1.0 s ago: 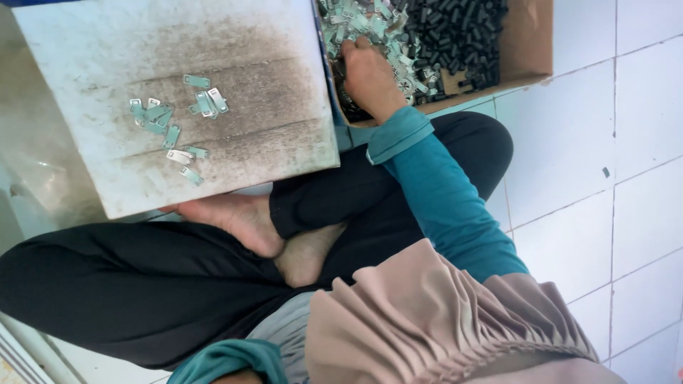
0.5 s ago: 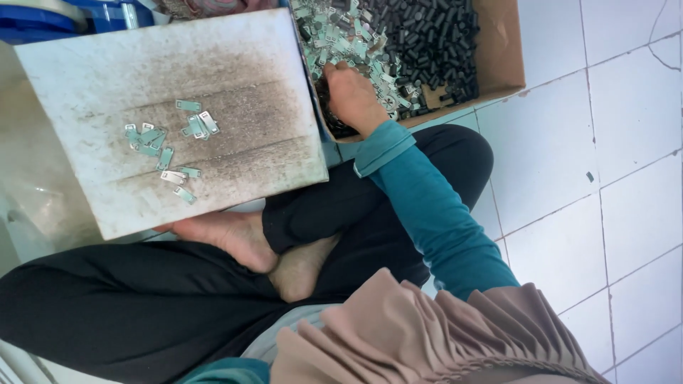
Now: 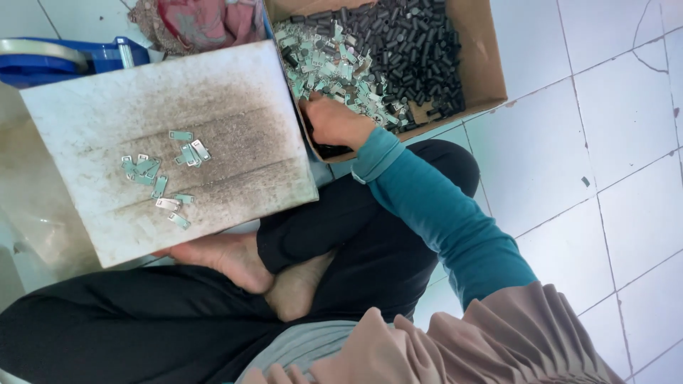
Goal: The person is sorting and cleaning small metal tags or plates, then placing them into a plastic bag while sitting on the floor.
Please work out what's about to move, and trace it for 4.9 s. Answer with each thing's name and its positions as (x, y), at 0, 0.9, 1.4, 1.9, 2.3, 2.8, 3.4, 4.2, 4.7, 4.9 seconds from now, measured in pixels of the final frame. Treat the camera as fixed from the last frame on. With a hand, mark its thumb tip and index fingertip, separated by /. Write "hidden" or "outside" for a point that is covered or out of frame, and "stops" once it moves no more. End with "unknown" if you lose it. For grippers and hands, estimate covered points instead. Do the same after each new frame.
handful of small metal tags: hidden hidden (342, 121) (347, 95) (353, 88) (352, 95) (353, 89) (336, 98) (269, 151) (251, 165)
right hand: (317, 126)/(307, 111) (346, 123)/(339, 115) (345, 115)/(338, 111) (359, 87)/(349, 73) (366, 82)/(358, 58) (361, 83)/(355, 63) (366, 77)/(355, 57) (356, 82)/(350, 69) (272, 153)/(253, 130) (232, 187)/(209, 171)

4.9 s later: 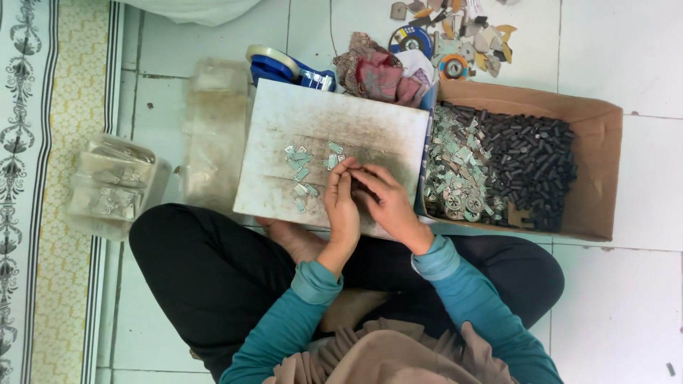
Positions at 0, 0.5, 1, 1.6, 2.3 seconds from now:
handful of small metal tags: (380, 180) (336, 189) (334, 187) (333, 185) (335, 179)
loose group of green and silver metal tags: (309, 170) (309, 170) (309, 170) (327, 166) (333, 163)
left hand: (348, 174)/(354, 157) (306, 203)/(306, 175) (310, 198)/(306, 166) (309, 185)/(313, 144) (319, 184)/(321, 150)
right hand: (358, 190)/(352, 170) (347, 197)/(343, 180) (340, 195)/(338, 179) (333, 198)/(339, 153) (340, 188)/(340, 163)

